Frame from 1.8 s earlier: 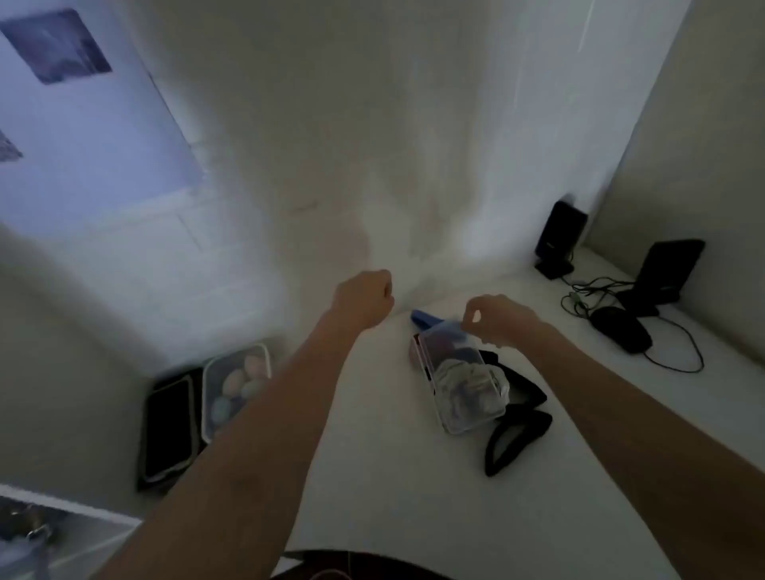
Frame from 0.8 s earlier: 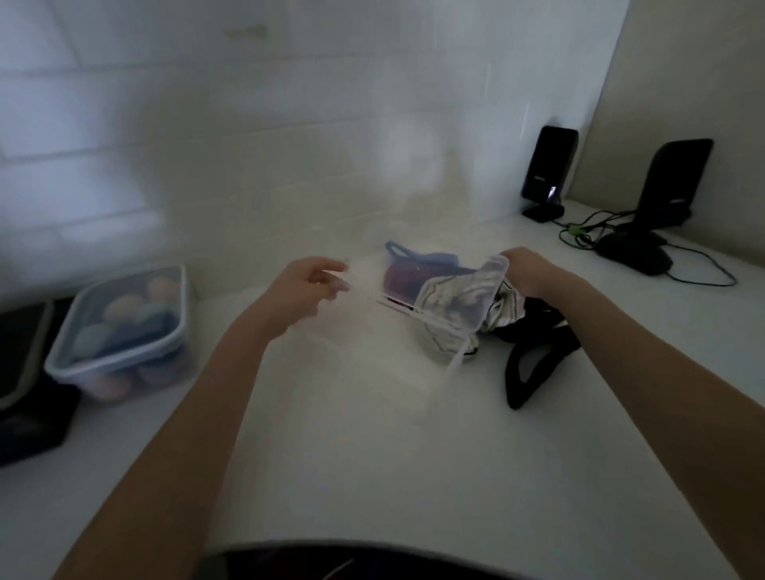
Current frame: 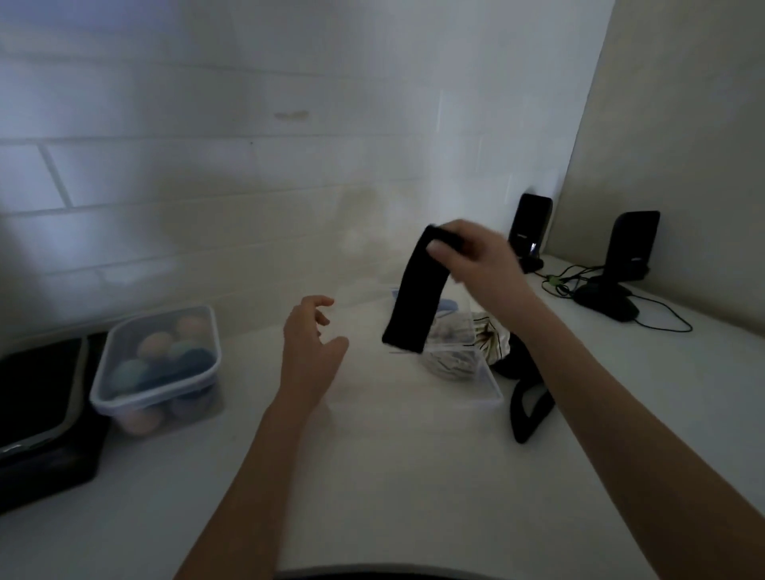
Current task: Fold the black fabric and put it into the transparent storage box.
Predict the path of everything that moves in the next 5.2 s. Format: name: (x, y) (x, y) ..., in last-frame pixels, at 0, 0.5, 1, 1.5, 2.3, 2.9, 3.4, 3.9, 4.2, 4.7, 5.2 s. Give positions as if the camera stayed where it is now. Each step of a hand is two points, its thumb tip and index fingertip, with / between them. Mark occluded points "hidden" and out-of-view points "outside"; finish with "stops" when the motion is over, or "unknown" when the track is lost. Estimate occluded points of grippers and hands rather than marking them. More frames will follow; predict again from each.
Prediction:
black fabric band: (418, 287) (377, 320) (375, 303) (379, 300) (376, 309) (378, 319) (379, 301) (383, 306) (383, 303) (380, 328) (376, 365)
left hand: (342, 342)/(339, 306) (386, 319)/(379, 312) (377, 303)/(372, 298) (375, 302)/(383, 282) (372, 311)/(376, 297) (366, 308)/(377, 302) (373, 302)/(376, 279) (377, 317)/(381, 290) (375, 318)/(376, 302) (366, 330)/(373, 302) (337, 343)/(356, 335)
right hand: (429, 246)/(427, 242) (379, 275)/(376, 277) (383, 311)/(378, 299) (382, 309)/(384, 297) (379, 309)/(373, 289) (388, 313)/(376, 308) (403, 303)/(379, 282) (388, 293)/(381, 285) (387, 283)/(383, 285) (384, 313)/(376, 313) (384, 362)/(385, 352)

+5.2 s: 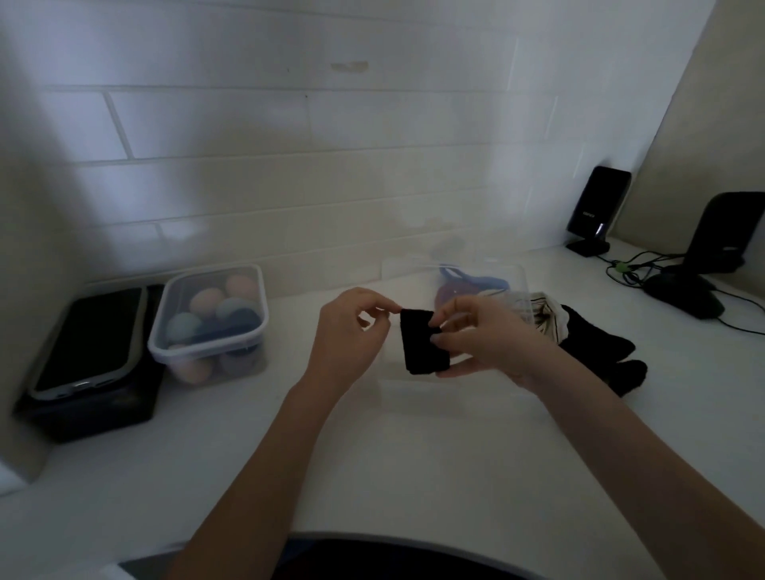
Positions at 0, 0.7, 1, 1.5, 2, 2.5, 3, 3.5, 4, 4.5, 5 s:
black fabric band: (423, 342) (405, 375) (400, 374) (399, 376) (416, 380) stops
black fabric band: (625, 375) (625, 375) (625, 375) (625, 375) (625, 375) (625, 375) (599, 415) (616, 352) (525, 273) (477, 264) (489, 265)
left hand: (382, 315)/(403, 309) (384, 326)/(404, 323) (385, 327)/(406, 324) (386, 328)/(405, 325) (380, 319)/(405, 316) (397, 330)/(419, 332) (394, 331)/(419, 333) (428, 319)/(452, 314) (479, 274)/(493, 266) (468, 278)/(471, 253) (472, 280)/(461, 251)
right hand: (431, 339)/(433, 329) (407, 372)/(409, 354) (403, 375)/(398, 351) (395, 370)/(386, 351) (408, 367)/(404, 339) (558, 313)/(559, 307) (573, 361)/(580, 350) (579, 303)/(578, 279) (512, 233)/(503, 207) (481, 256)/(486, 235) (486, 274)/(494, 246)

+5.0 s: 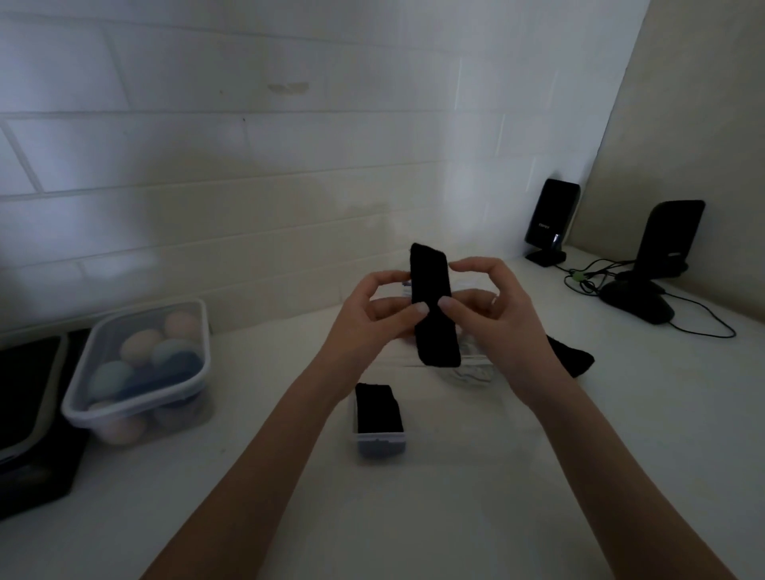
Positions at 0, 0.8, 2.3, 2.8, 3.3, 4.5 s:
black fabric band: (433, 306) (433, 332) (405, 294) (419, 301) (434, 315) (422, 420)
left hand: (427, 308)/(416, 277) (411, 287)/(423, 329) (406, 304)/(409, 279) (416, 319)/(424, 295) (426, 330)/(444, 311) (376, 375)/(388, 363)
right hand: (442, 301)/(448, 270) (435, 334)/(421, 282) (415, 331)/(417, 307) (423, 308)/(432, 313) (433, 299)/(449, 299) (427, 384)/(434, 382)

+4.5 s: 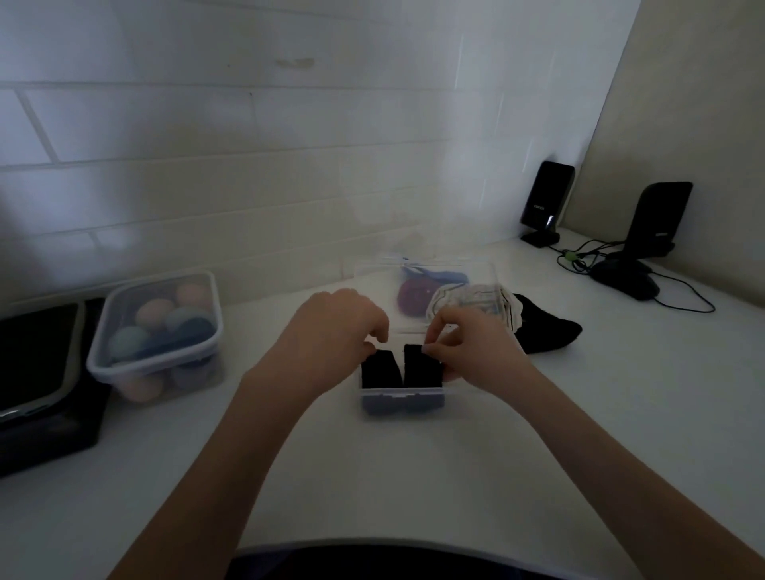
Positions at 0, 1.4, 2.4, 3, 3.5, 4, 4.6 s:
black fabric band: (381, 378) (380, 397) (412, 422) stops
black fabric band: (423, 375) (418, 385) (441, 400) stops
black fabric band: (545, 326) (545, 326) (545, 326) (550, 296) (489, 294) (460, 311) (445, 307)
left hand: (380, 338)/(390, 328) (404, 369)/(401, 368) (367, 335)/(387, 334) (403, 344)/(420, 331) (471, 281)/(466, 252) (428, 262)/(449, 253) (442, 281)/(448, 270)
right hand: (426, 349)/(433, 346) (411, 376)/(408, 373) (536, 291)/(530, 281) (529, 285)/(536, 289) (493, 238)/(471, 247) (450, 318)/(468, 293) (442, 324)/(437, 299)

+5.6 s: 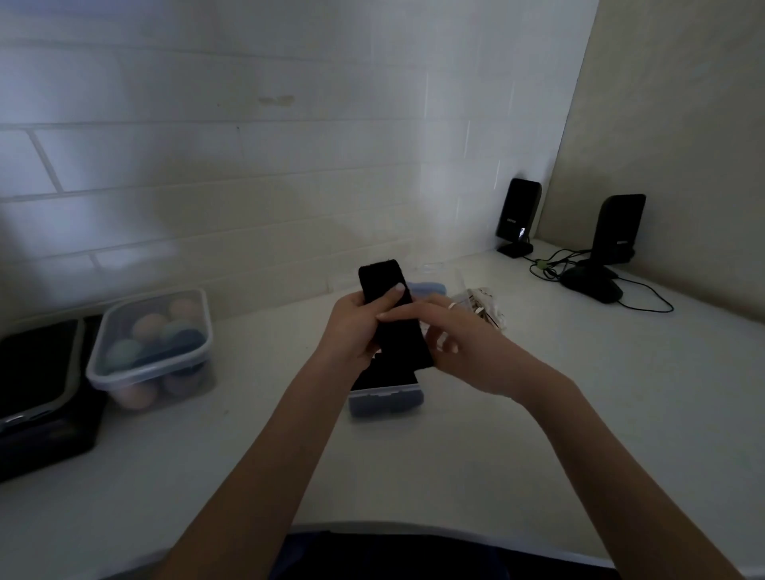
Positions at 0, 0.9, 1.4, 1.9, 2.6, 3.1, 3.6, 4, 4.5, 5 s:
black fabric band: (394, 313) (420, 319) (423, 318) (435, 310) (433, 323) (429, 373) stops
left hand: (404, 286)/(408, 294) (426, 325)/(439, 313) (428, 320)/(447, 317) (423, 318)/(447, 323) (417, 293)/(414, 315) (398, 372)/(402, 360) (402, 377)/(412, 373) (404, 374)/(419, 372) (404, 376)/(417, 367) (405, 372)/(417, 365)
right hand: (427, 347)/(383, 313) (421, 300)/(435, 312) (418, 301)/(435, 301) (435, 291)/(448, 278) (439, 298)/(448, 301) (434, 356)/(434, 355) (425, 379)/(417, 365) (418, 389)/(424, 374) (435, 365)/(422, 356) (440, 372)/(423, 360)

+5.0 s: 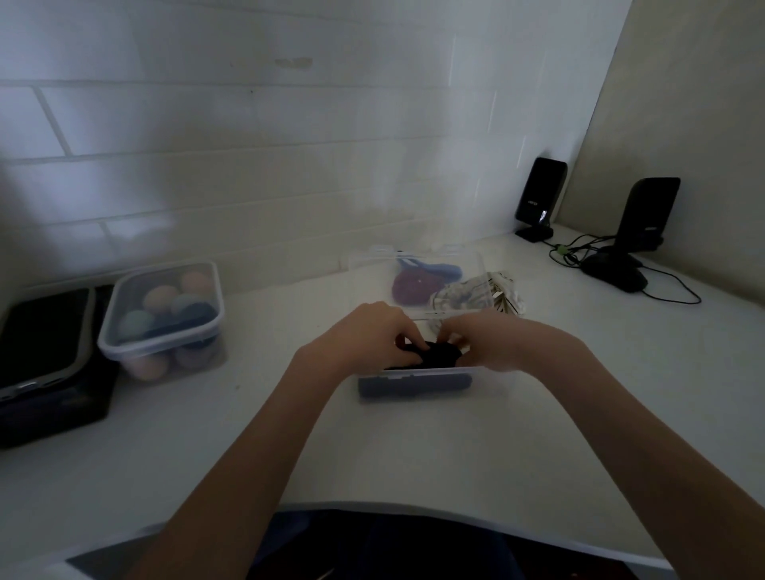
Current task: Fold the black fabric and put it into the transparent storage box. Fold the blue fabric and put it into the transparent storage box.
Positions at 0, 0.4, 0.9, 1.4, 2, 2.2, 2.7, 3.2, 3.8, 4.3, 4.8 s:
blue fabric band: (429, 267) (429, 267) (429, 267) (436, 245) (483, 208) (474, 229) (475, 273) (523, 257) (483, 260) (515, 259) (545, 262)
left hand: (419, 355)/(431, 349) (354, 271)/(362, 277) (360, 289)/(362, 291) (357, 291)/(359, 294) (425, 249)/(440, 280) (432, 244)/(454, 274) (431, 287)/(441, 284) (446, 264)/(468, 263) (431, 283)/(445, 270) (441, 289)/(463, 272) (454, 280)/(462, 290)
right hand: (455, 357)/(436, 344) (511, 264)/(478, 262) (465, 270)/(460, 260) (476, 267)/(472, 267) (490, 216)/(482, 208) (441, 289)/(434, 272) (446, 322)/(431, 281) (443, 312)/(446, 270) (446, 274)/(447, 291) (467, 253)/(469, 284) (482, 258)/(486, 256)

